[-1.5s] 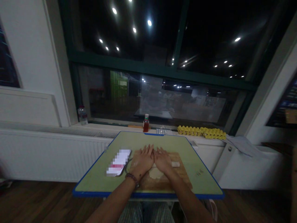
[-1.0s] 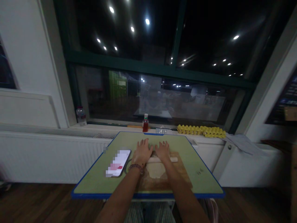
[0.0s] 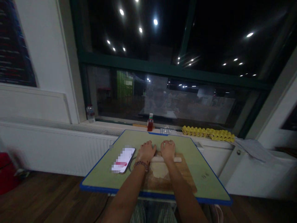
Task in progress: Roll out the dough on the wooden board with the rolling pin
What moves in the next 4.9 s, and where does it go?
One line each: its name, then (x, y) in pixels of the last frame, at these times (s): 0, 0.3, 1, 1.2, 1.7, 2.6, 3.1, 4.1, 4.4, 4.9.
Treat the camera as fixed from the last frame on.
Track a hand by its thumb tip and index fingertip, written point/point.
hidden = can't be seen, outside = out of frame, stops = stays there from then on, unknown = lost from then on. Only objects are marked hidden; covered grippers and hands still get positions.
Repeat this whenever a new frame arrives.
left hand: (155, 146)/(152, 145) (155, 147)/(152, 150) stops
right hand: (164, 143)/(164, 143) (163, 146)/(163, 147) (162, 147)/(163, 148) stops

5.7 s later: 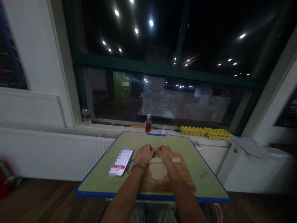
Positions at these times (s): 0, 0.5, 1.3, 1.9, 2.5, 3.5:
wooden rolling pin: (158, 160) (159, 161) (159, 167) (157, 161) stops
left hand: (152, 149)/(151, 151) (154, 151)/(150, 151) (154, 160)/(156, 155) (153, 151)/(153, 149) (153, 152)/(154, 147) (153, 150)/(154, 146)
right hand: (160, 148)/(160, 150) (157, 152)/(160, 152) (159, 158)/(157, 156) (159, 149)/(159, 149) stops

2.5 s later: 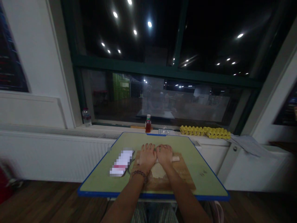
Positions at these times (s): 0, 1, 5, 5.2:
left hand: (154, 151)/(155, 147) (154, 149)/(154, 146) (152, 149)/(146, 143) (151, 148)/(146, 142)

